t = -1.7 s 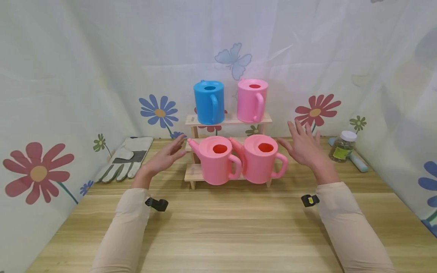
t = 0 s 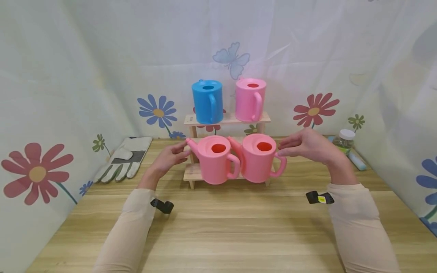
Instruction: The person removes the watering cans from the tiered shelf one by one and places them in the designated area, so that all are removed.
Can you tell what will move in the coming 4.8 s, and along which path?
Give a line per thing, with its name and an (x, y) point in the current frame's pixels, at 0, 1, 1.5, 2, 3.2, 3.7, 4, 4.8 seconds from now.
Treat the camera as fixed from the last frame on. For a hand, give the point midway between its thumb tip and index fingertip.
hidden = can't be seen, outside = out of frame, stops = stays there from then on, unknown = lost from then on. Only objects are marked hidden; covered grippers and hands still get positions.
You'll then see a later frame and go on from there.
coral pink watering can: (259, 159) (267, 159) (298, 156) (302, 148) (281, 145) stops
right hand: (272, 151) (276, 150) (306, 148) (308, 140) (283, 141) (281, 140) (281, 141) (231, 155)

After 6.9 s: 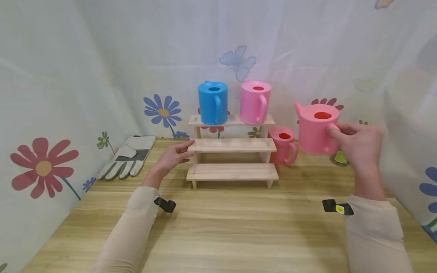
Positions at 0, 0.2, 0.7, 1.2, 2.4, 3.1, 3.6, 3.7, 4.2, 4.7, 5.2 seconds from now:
coral pink watering can: (318, 130) (318, 131) (311, 142) (307, 146) (313, 144) stops
light pink watering can: (255, 102) (255, 102) (255, 102) (255, 102) (255, 102) (255, 103) (255, 103) (255, 103) (263, 103) (290, 123) (310, 160)
right hand: (325, 125) (325, 127) (314, 138) (309, 144) (312, 128) (258, 100) (256, 98) (258, 98) (269, 95) (301, 119) (321, 156)

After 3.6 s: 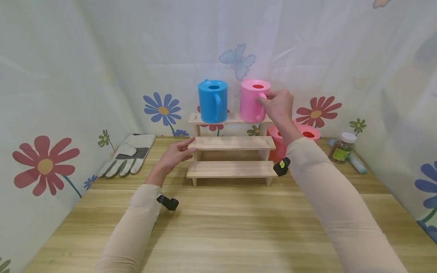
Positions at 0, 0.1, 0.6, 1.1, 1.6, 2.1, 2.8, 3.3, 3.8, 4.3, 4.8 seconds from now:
light pink watering can: (255, 101) (254, 101) (262, 101) (289, 121) (308, 157) (300, 171) (293, 168) (293, 167) (293, 167) (297, 163) (297, 163)
right hand: (255, 97) (257, 96) (268, 93) (300, 117) (319, 153) (307, 165) (300, 165) (298, 167) (298, 164) (276, 139) (233, 121)

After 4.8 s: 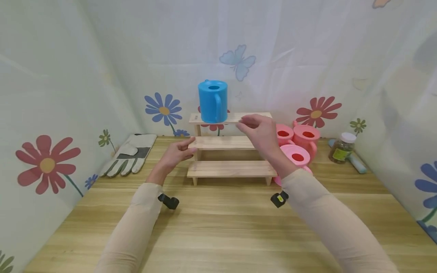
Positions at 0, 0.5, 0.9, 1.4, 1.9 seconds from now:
right hand: (233, 121) (211, 101) (214, 96) (216, 96) (222, 99)

